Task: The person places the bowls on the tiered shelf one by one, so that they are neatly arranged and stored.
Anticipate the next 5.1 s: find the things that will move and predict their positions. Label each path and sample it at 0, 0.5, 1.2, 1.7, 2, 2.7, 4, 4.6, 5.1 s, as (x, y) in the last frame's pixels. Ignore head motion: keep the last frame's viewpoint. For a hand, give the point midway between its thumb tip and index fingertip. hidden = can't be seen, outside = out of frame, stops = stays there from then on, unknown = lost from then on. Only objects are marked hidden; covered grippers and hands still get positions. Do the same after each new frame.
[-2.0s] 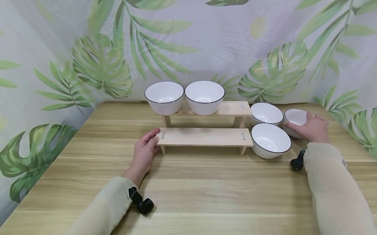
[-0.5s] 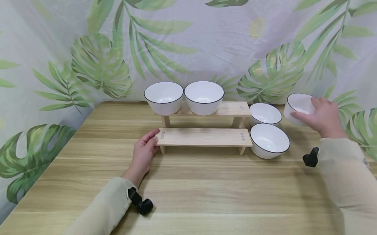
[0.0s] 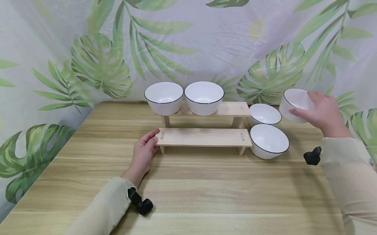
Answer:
white bowl with black rim: (297, 105) (290, 103) (275, 99) (263, 100) (255, 100) (245, 101) stops
right hand: (291, 102) (283, 99) (268, 96) (255, 96) (247, 96) (236, 97) (233, 97) unknown

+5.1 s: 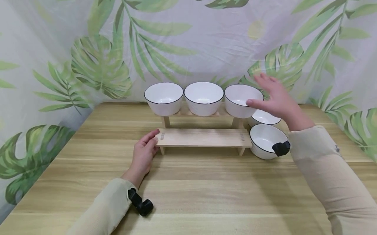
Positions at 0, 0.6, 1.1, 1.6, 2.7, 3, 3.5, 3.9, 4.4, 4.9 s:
right hand: (243, 88) (259, 97) (265, 116) (260, 130) (254, 136) (254, 136) (257, 135) (260, 132) (262, 129) (255, 131)

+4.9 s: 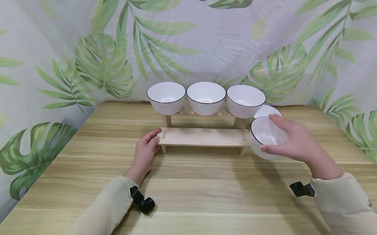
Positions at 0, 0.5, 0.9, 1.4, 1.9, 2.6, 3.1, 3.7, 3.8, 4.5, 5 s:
white bowl with black rim: (270, 138) (258, 139) (246, 139) (231, 139) (215, 140) (195, 139) (187, 137) (185, 135) stops
right hand: (257, 131) (244, 134) (233, 135) (219, 134) (203, 135) (182, 135) (173, 133) (169, 132) (169, 131) (168, 129) (174, 125)

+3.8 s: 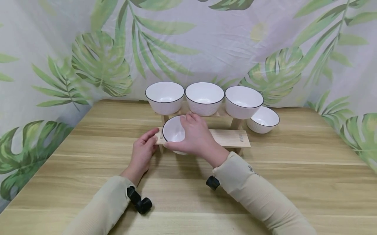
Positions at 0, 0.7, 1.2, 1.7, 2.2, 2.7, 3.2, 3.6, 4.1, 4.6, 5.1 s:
right hand: (167, 131) (167, 129) (173, 125) (188, 116) (215, 100) (243, 90) (271, 87) (277, 92) (267, 100) (256, 110) (254, 113)

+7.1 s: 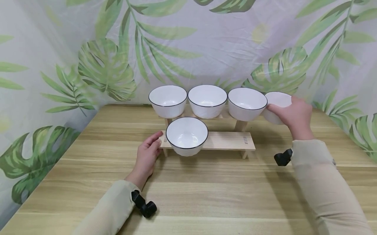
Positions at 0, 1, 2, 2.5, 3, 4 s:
white bowl with black rim: (278, 108) (291, 95) (268, 105) (253, 120) (242, 133) (230, 142)
right hand: (268, 106) (283, 89) (261, 98) (245, 114) (234, 128) (221, 138)

